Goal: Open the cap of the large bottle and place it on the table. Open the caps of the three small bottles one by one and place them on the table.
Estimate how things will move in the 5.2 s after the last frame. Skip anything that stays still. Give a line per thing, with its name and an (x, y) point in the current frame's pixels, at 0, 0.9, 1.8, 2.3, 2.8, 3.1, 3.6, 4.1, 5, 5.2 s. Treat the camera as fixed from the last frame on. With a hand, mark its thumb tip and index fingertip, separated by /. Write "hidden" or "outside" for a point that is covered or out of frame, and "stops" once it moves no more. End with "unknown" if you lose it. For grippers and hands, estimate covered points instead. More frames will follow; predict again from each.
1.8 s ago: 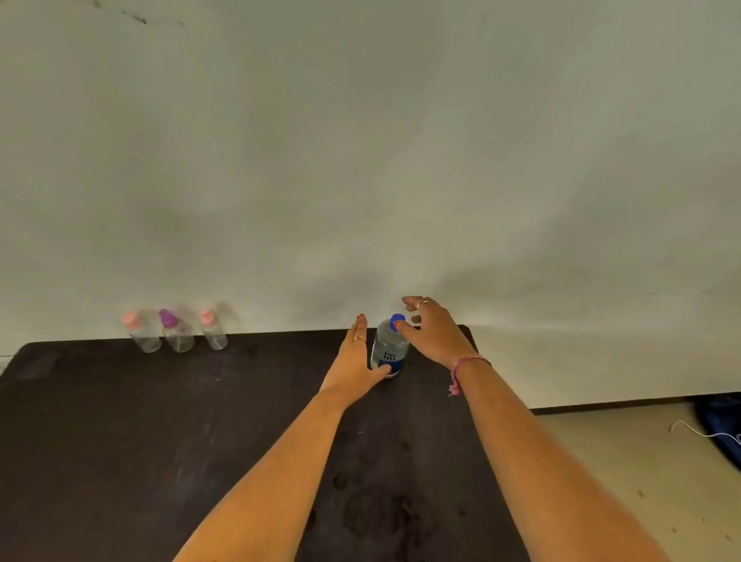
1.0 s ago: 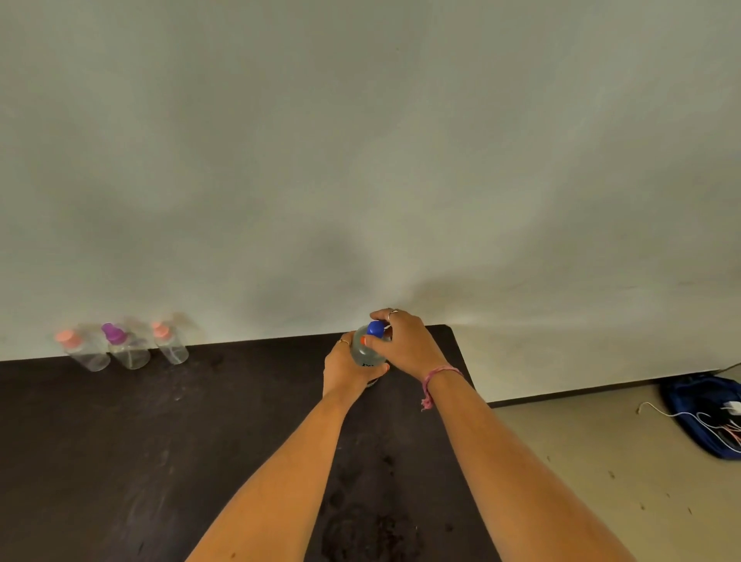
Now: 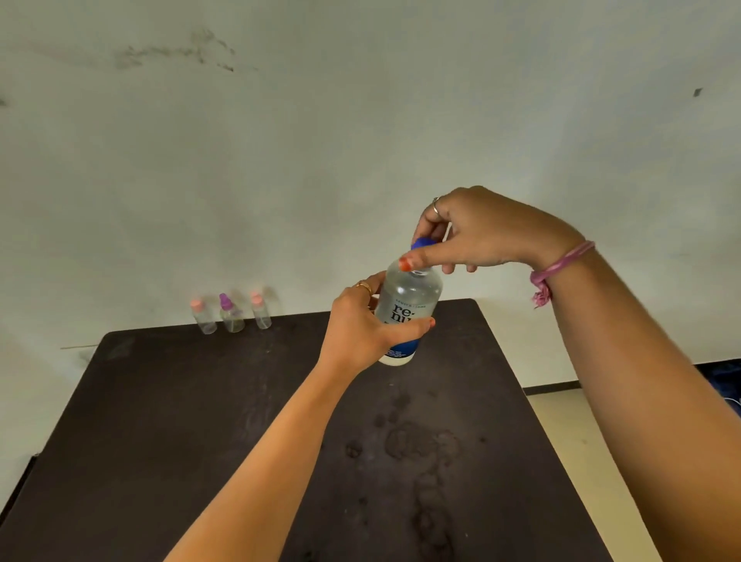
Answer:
large clear bottle with blue label: (406, 311) (388, 354) (408, 417) (423, 433) (415, 430) (412, 429) (401, 425) stops
blue bottle cap: (423, 245) (408, 284) (473, 391) (460, 469) (440, 481) (440, 479) (434, 483) stops
pink spray cap with tube: (257, 299) (257, 299) (257, 299) (257, 299) (257, 299) (257, 299) (257, 299) (257, 299) (258, 306) (264, 314)
left hand: (425, 321)/(398, 276) (412, 359)/(386, 308) (427, 432)/(398, 375) (435, 455)/(412, 404) (428, 452)/(402, 406) (425, 457)/(394, 402) (319, 434)/(304, 389) (214, 396)/(217, 371) (178, 397)/(185, 377) (181, 399)/(189, 380)
right hand: (397, 260)/(410, 249) (375, 310)/(390, 277) (459, 393)/(468, 372) (452, 476)/(461, 459) (438, 492)/(439, 468) (442, 493)/(444, 463) (418, 379)/(414, 363) (280, 334)/(275, 322) (259, 313)/(255, 300) (262, 312)/(260, 307)

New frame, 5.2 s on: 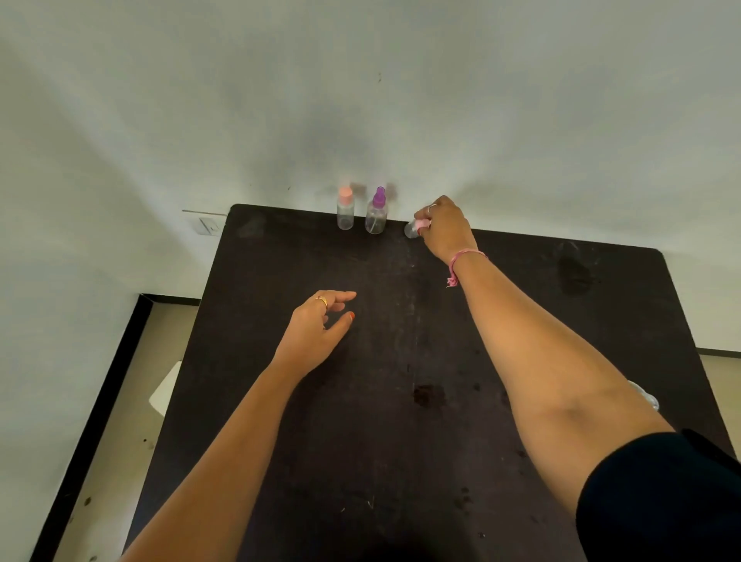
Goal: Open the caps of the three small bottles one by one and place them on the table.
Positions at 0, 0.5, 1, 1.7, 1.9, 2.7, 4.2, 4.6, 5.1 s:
small slim clear bottle: (412, 229) (398, 295) (445, 313) (521, 319) (527, 330) (521, 340) (482, 375) (479, 391) (476, 391)
pink spray cap with tube: (423, 224) (425, 267) (504, 290) (641, 305) (638, 323) (608, 317) (534, 416) (502, 426) (501, 424)
left hand: (349, 315)/(354, 293) (408, 326)/(379, 271) (459, 338)/(431, 290) (543, 368)/(495, 305) (551, 378)/(505, 314) (535, 379)/(499, 327) (494, 397)/(471, 368) (484, 411)/(469, 386) (478, 409)/(461, 376)
right hand: (426, 222)/(420, 213) (420, 270)/(414, 256) (510, 295)/(497, 282) (632, 366)/(592, 279) (638, 364)/(603, 308) (593, 349)/(576, 309) (538, 413)/(526, 414) (506, 419)/(498, 425) (500, 419)/(494, 424)

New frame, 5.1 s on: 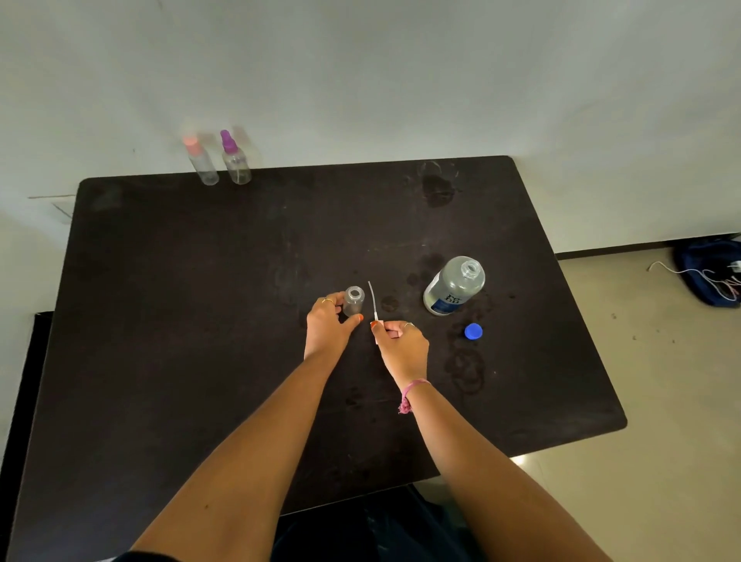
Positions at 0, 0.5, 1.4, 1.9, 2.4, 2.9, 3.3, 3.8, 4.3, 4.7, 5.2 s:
pink spray cap with tube: (380, 326) (366, 333) stops
small rounded clear bottle: (236, 167) (236, 167) (236, 167) (241, 169) (212, 188) (204, 181) (222, 202) (224, 218) (222, 229) (226, 237) (227, 246)
purple spray cap with tube: (228, 143) (228, 143) (228, 143) (243, 154) (219, 153) (212, 134) (228, 144) (237, 156) (238, 164) (253, 170) (277, 162)
left hand: (358, 317)/(342, 295) (295, 296)/(289, 274) (161, 222)/(157, 204) (164, 236)/(156, 216) (199, 217)/(168, 188) (208, 206)/(174, 172) (220, 231)/(187, 195) (230, 249)/(192, 218) (234, 260)/(192, 229) (238, 268)/(195, 235) (238, 279)/(199, 237)
right hand: (376, 320)/(375, 327) (385, 278)/(386, 275) (237, 138)/(215, 116) (242, 151)/(237, 150) (214, 144)/(211, 136) (197, 116)/(202, 119) (231, 170)/(205, 154) (217, 189)/(200, 142) (230, 197)/(196, 144) (217, 195)/(228, 173) (260, 193)/(250, 176)

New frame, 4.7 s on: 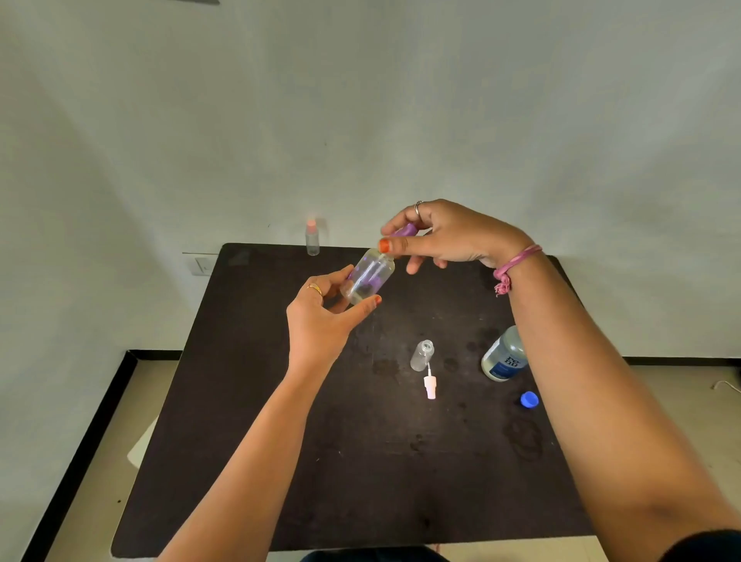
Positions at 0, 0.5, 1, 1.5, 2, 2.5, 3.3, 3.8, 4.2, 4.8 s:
small rounded clear bottle: (368, 276) (364, 283) (347, 299) (363, 340) (367, 356) stops
purple spray cap with tube: (402, 234) (418, 231) (432, 254) (400, 358) (393, 381) stops
peach-pink screw cap: (311, 224) (311, 224) (311, 224) (311, 224) (311, 224) (311, 224) (311, 224) (311, 224) (320, 237) (327, 228)
left hand: (375, 295)/(351, 272) (370, 304)/(346, 276) (354, 317)/(328, 296) (374, 357)/(356, 338) (373, 374)/(362, 356) (373, 379)/(364, 350) (292, 286)/(290, 274) (266, 281)/(264, 275) (268, 288)/(266, 282) (311, 260)/(294, 238)
right hand: (382, 246)/(381, 236) (404, 247)/(396, 239) (418, 264)/(419, 242) (396, 357)/(401, 351) (393, 380)/(389, 388) (390, 375)/(397, 375) (342, 254)/(344, 246) (314, 240)/(310, 217) (319, 235)/(316, 233) (328, 222)/(326, 221)

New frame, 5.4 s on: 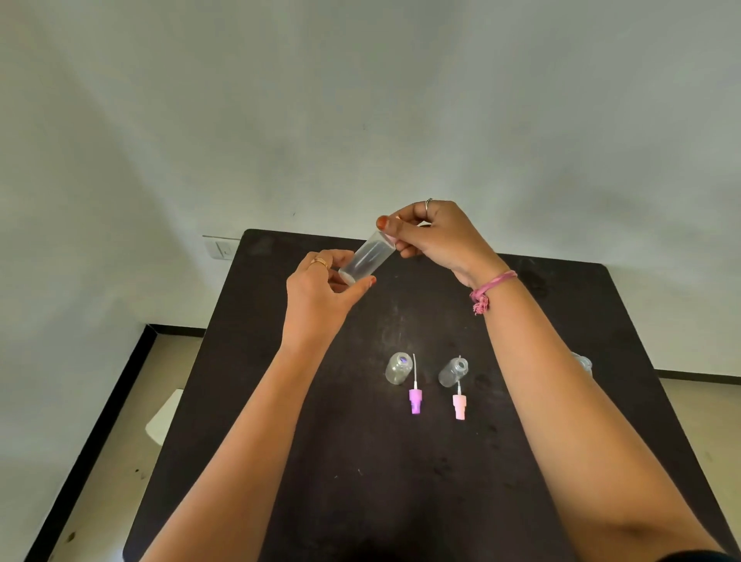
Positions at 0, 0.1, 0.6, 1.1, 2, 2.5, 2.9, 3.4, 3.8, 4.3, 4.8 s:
small slim clear bottle: (366, 258) (371, 263) (385, 275) (385, 284) (372, 309) (330, 336) (334, 360) (341, 369) stops
peach-pink screw cap: (390, 233) (397, 238) (414, 246) (414, 255) (410, 283) (379, 318) (363, 385) (360, 403) stops
left hand: (370, 274)/(349, 252) (375, 280)/(353, 256) (382, 301)/(363, 274) (382, 312)/(363, 281) (362, 331)/(351, 303) (338, 350)/(320, 332) (342, 373)/(330, 356) (345, 382)/(333, 366) (337, 391)/(331, 362) (354, 348)/(358, 330) (463, 377)/(444, 342)
right hand: (379, 219)/(386, 230) (384, 227)/(388, 232) (401, 251)/(398, 214) (408, 262)/(397, 241) (417, 298)/(397, 278) (374, 329)/(374, 309) (360, 385)/(362, 379) (356, 414)/(359, 398) (372, 420)/(370, 397) (451, 420)/(456, 409) (542, 416)/(563, 405)

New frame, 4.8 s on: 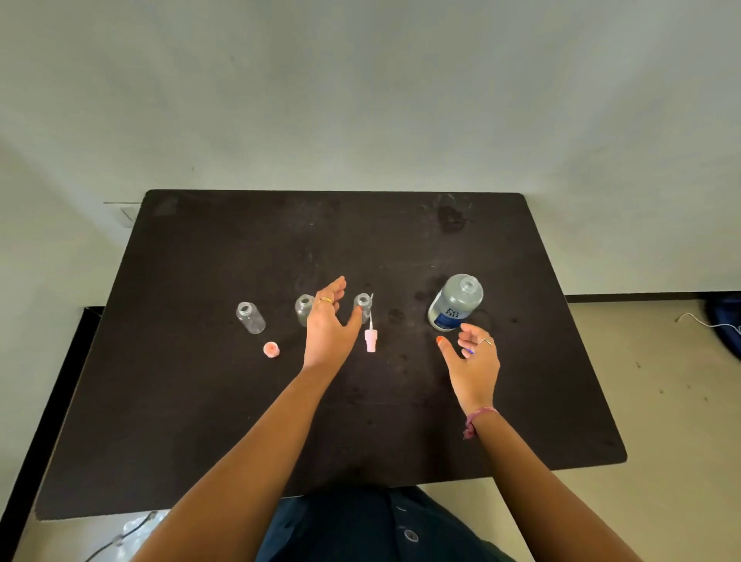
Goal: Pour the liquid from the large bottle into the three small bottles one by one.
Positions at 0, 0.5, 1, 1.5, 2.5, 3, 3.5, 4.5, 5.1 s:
large clear bottle with blue label: (455, 302) (458, 301) (461, 301) (483, 275) (666, 93) (718, 46) (727, 38) outside (739, 29)
small slim clear bottle: (362, 307) (362, 307) (361, 306) (373, 268) (534, 126) (589, 97) (599, 98) (608, 106) (601, 107)
left hand: (359, 309)/(341, 278) (371, 317)/(344, 290) (369, 315)/(353, 293) (388, 270)/(372, 251) (563, 134)/(519, 93) (620, 107)/(581, 56) (630, 110)/(596, 59) (640, 115)/(606, 64) (636, 117)/(597, 67)
right hand: (441, 337)/(462, 325) (441, 321)/(477, 294) (439, 309)/(467, 284) (458, 284)/(485, 253) (587, 143)/(656, 41) (623, 107)/outside (635, 102)/outside (657, 94)/outside (657, 94)/outside

